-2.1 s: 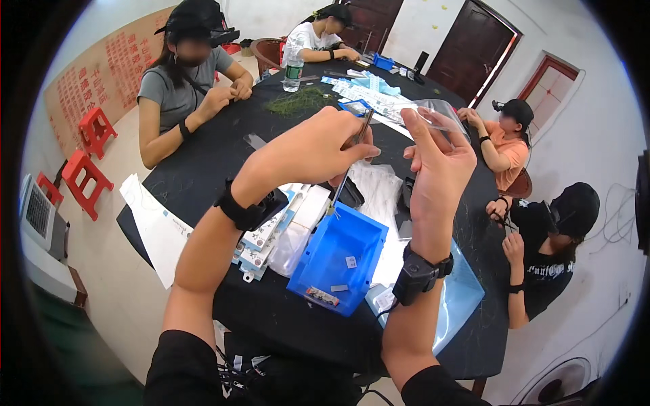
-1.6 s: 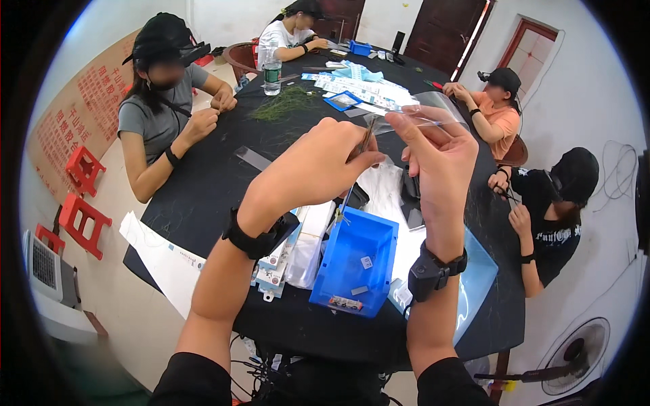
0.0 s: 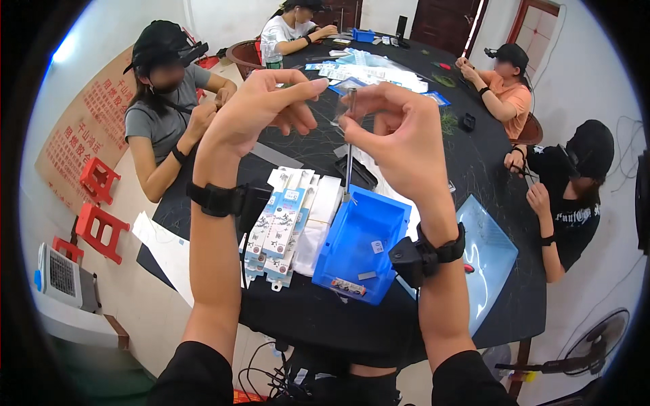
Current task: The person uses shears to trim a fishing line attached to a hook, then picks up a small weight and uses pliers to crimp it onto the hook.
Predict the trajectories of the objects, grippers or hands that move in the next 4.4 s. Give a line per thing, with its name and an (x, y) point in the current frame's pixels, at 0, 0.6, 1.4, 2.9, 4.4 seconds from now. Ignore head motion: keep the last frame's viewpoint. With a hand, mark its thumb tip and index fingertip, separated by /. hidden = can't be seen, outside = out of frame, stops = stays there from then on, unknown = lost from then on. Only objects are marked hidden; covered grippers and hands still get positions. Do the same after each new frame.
clear plastic sleeve: (347, 108) (345, 130) (333, 137) (422, 166) (427, 219)
left hand: (327, 84)/(316, 104) (325, 72)/(323, 76) (334, 95)/(337, 93) (315, 66)/(345, 30) (340, 62)/(367, 42)
right hand: (346, 128)/(351, 109) (346, 179)/(346, 173) (339, 190)/(337, 174) (421, 149)/(423, 149) (423, 212)/(437, 217)

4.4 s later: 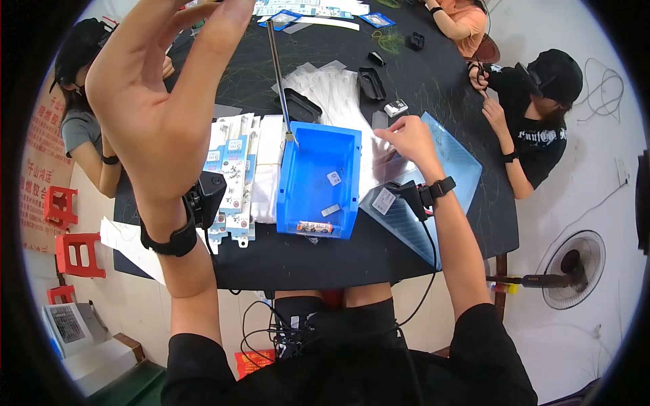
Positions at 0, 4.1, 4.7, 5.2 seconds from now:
green fishing line with hook: hidden hidden (486, 152) (360, 57)
right hand: (377, 134)/(392, 137) (485, 218)/(485, 220) (496, 153)/(508, 150) (381, 41)/(410, 43)

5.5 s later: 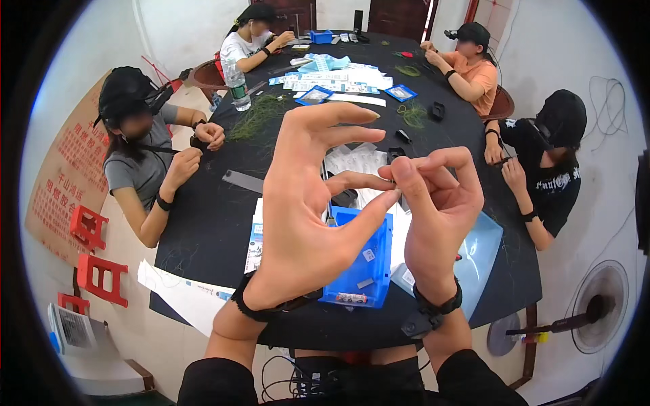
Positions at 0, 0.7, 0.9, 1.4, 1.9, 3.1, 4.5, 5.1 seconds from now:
green fishing line with hook: (390, 179) (390, 143) (395, 145) (398, 156) (392, 167) (345, 198) (307, 268) (306, 240)
left hand: (390, 202)/(357, 110) (300, 236)/(272, 120) (292, 245)/(248, 115) (356, 179)/(314, 65) (303, 160)/(285, 53) (291, 149)/(283, 134) (218, 129)/(186, 108) (205, 130)/(174, 110)
right hand: (397, 163)/(418, 159) (397, 136)/(416, 144) (396, 135)/(416, 146) (401, 157)/(414, 162) (397, 157)/(406, 145) (356, 201)/(345, 191) (320, 273)/(291, 251) (314, 236)/(290, 240)

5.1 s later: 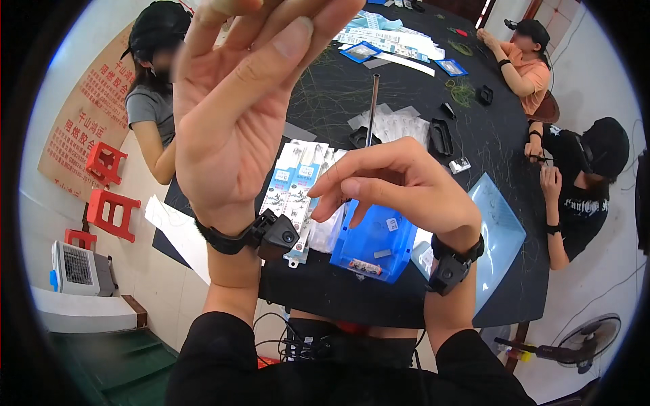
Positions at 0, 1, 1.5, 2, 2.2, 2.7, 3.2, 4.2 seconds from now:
green fishing line with hook: (339, 195) (336, 216) (350, 221) (402, 227) (417, 204) (441, 155) (420, 149) (424, 124)
left hand: (238, 46)/(203, 17) (235, 43)/(206, 27) (242, 29)/(238, 16) (367, 77)/(375, 50) (374, 108)/(383, 80) (413, 135)/(422, 102) (392, 120)/(421, 113) (395, 128)/(415, 115)
right hand: (347, 192)/(318, 192) (348, 216)/(321, 191) (354, 223)/(323, 184) (403, 232)/(373, 164) (421, 207)/(403, 140) (431, 163)/(428, 96) (427, 152)/(423, 81) (449, 143)/(441, 77)

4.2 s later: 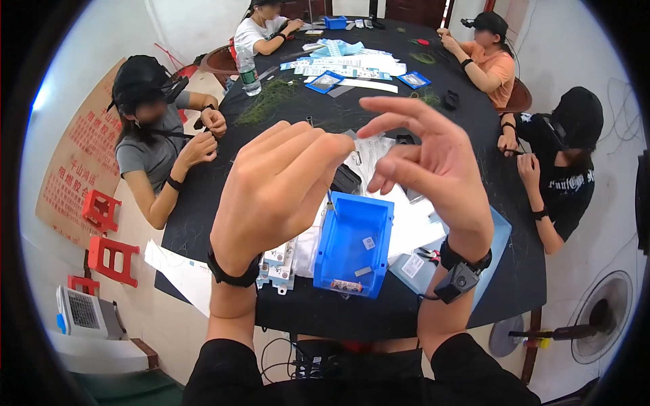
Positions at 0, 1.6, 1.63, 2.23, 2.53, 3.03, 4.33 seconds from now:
red-handled pliers: (430, 255) (503, 207) (499, 206) (300, 112) (300, 129) (304, 131) (305, 132)
green fishing line with hook: (354, 151) (369, 151) (368, 148) (259, 96) (269, 103) (272, 102) (275, 103)
left hand: (332, 160)/(343, 146) (359, 154)/(356, 152) (358, 150)/(354, 149) (253, 111)/(266, 107) (255, 107)/(269, 103) (259, 109)/(266, 103) (263, 112)/(268, 106)
right hand: (377, 163)/(369, 104) (491, 225)/(491, 197) (494, 221)/(494, 181) (313, 132)/(314, 85) (313, 144)/(291, 127) (317, 146)/(292, 128) (314, 148)/(295, 131)

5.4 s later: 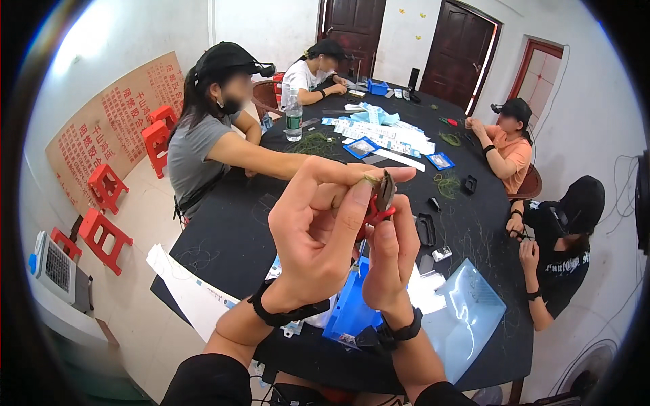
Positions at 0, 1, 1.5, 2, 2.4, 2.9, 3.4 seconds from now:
red-handled pliers: (380, 207) (395, 216) (394, 211) (412, 203) (409, 214) stops
green fishing line with hook: (370, 180) (381, 193) (380, 193) (378, 189) (383, 206) stops
left hand: (359, 188)/(367, 179) (369, 197)/(374, 189) (367, 199)/(374, 190) (364, 194)/(367, 191) (368, 209)/(366, 208) stops
right hand: (387, 218)/(362, 201) (396, 227)/(378, 209) (404, 220)/(377, 217) (418, 209)/(389, 205) (409, 225)/(389, 203) (397, 233)/(392, 202) (408, 229)/(396, 207)

